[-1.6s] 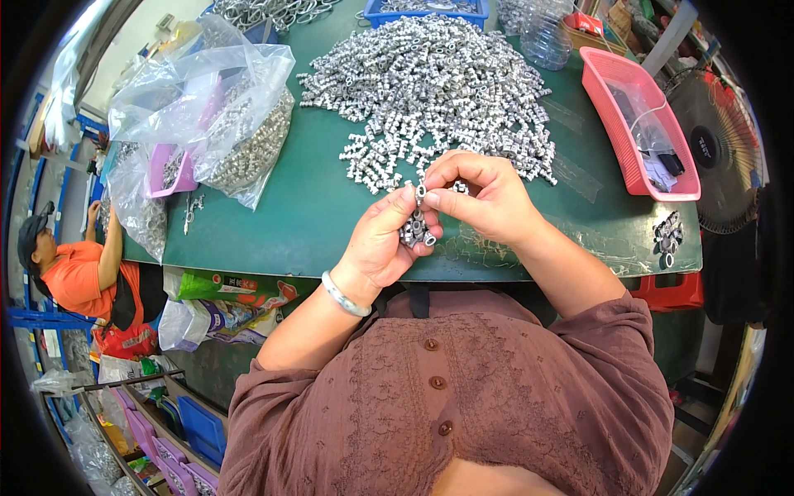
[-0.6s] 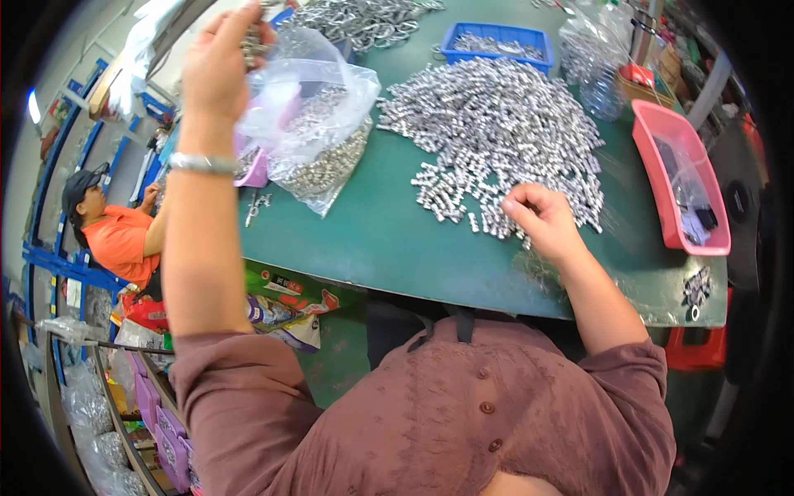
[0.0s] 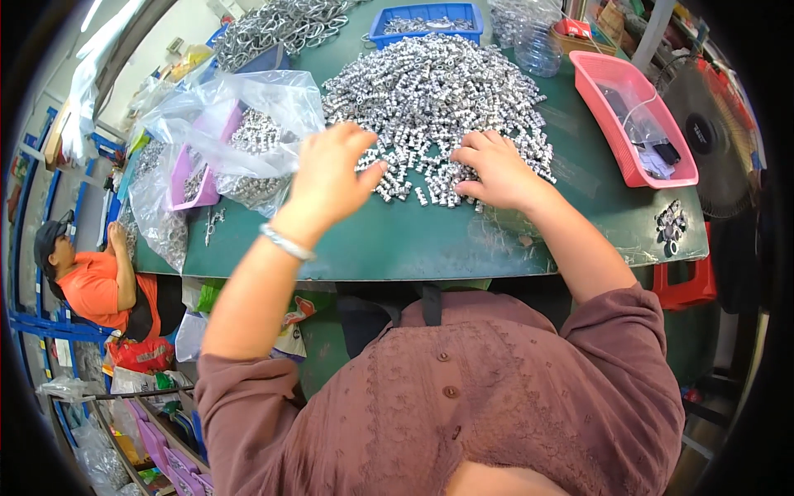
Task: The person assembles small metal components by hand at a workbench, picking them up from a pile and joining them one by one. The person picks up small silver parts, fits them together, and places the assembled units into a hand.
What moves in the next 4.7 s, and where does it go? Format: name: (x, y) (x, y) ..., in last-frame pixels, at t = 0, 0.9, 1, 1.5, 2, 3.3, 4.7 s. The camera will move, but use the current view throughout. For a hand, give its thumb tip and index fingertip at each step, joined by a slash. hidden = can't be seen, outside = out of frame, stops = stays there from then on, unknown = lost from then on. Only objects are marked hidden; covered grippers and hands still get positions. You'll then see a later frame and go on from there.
handful of small silver fittings: hidden hidden hidden (432, 185) (416, 186) (424, 215) (423, 210)
left hand: (376, 162)/(367, 137) (426, 199)/(421, 178) (429, 196)/(423, 176) (424, 184)/(427, 181) (405, 183)/(416, 186) (427, 193)/(432, 191) (415, 190)/(426, 187)
right hand: (463, 183)/(457, 156) (451, 177)/(447, 167) (449, 183)/(445, 172) (452, 195)/(447, 172) (469, 192)/(465, 187) (447, 187)/(441, 171) (458, 173)/(457, 164)

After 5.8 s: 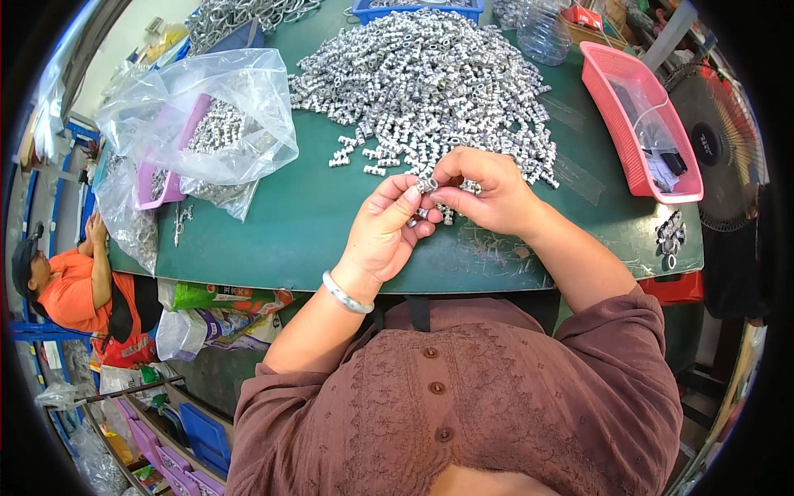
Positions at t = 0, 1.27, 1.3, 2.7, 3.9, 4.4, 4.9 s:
small silver tee fitting: hidden hidden hidden hidden (431, 180) (416, 193) hidden
right hand: (441, 193)/(443, 180) (463, 149)/(458, 138) (462, 148)/(455, 138) (468, 163)/(469, 154) (454, 177)/(442, 174) (474, 172)/(466, 161) (467, 181)/(456, 172)

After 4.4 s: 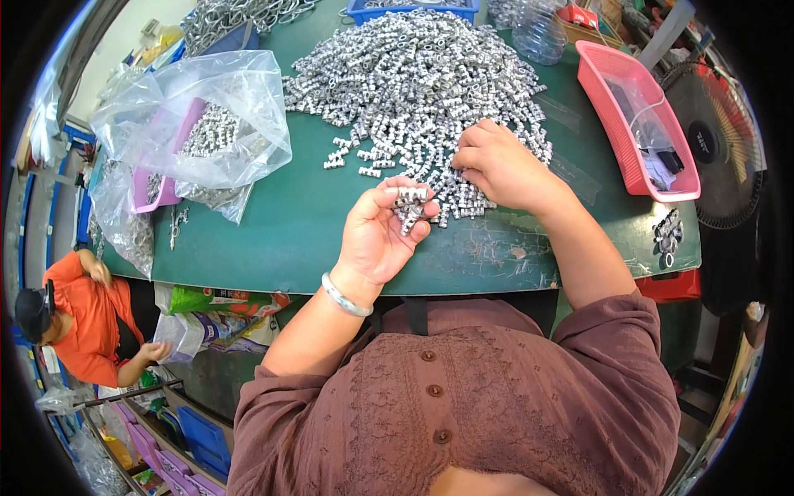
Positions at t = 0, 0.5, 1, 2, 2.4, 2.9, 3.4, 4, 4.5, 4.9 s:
handful of small silver fittings: (408, 212) (410, 221) (417, 219) (422, 227) (418, 225) (403, 220) (399, 219) (393, 219) (414, 228) (404, 223)
small silver tee fitting: hidden hidden hidden (432, 194) (432, 190) (425, 181) (406, 185) hidden hidden hidden
left hand: (394, 182)/(411, 181) (412, 187)/(418, 188) (423, 185)/(427, 184) (427, 192)/(434, 200) (420, 188)/(427, 197) (395, 178)/(417, 191) (394, 185)/(412, 197) (391, 192)/(400, 187) (419, 193)/(422, 195) (398, 185)/(409, 193)
right hand: (469, 173)/(461, 162) (462, 182)/(451, 173) (460, 171)/(459, 167) (444, 202)/(437, 193) (445, 193)/(437, 185) (440, 186)/(431, 178) (449, 171)/(444, 162) (443, 191)/(441, 187) (440, 193)/(440, 187) (457, 159)/(450, 152)

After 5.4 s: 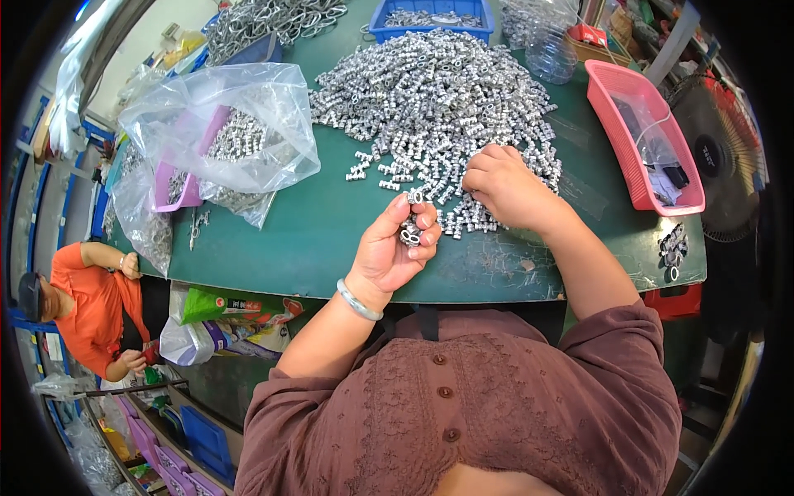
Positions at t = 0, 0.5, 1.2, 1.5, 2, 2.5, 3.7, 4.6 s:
handful of small silver fittings: (409, 231) (417, 231) (425, 233) (427, 236) (412, 236) (406, 231) (413, 233) (421, 237)
small silver tee fitting: hidden (461, 185) (444, 202) (443, 205) (420, 212) hidden hidden hidden
left hand: (399, 195)/(415, 209) (416, 200)/(417, 201) (425, 193)/(433, 208) (425, 194)/(431, 215) (408, 201)/(414, 216) (397, 198)/(410, 194) (411, 199)/(423, 207) (416, 200)/(432, 206)
right hand: (478, 193)/(473, 190) (462, 193)/(457, 169) (459, 210)/(454, 197) (457, 212)/(453, 200) (462, 199)/(457, 188) (458, 228)/(447, 204) (466, 235)/(463, 219) (455, 213)/(455, 194)

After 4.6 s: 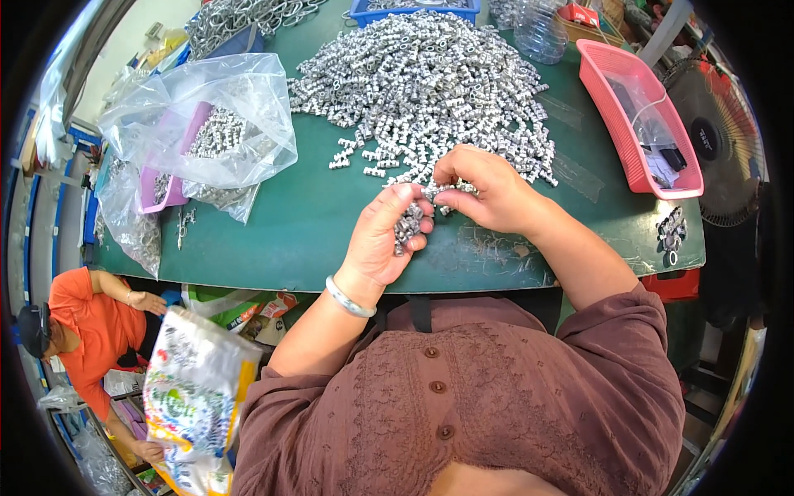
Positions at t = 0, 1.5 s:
right hand: (443, 199)/(442, 180) (467, 214)/(456, 204)

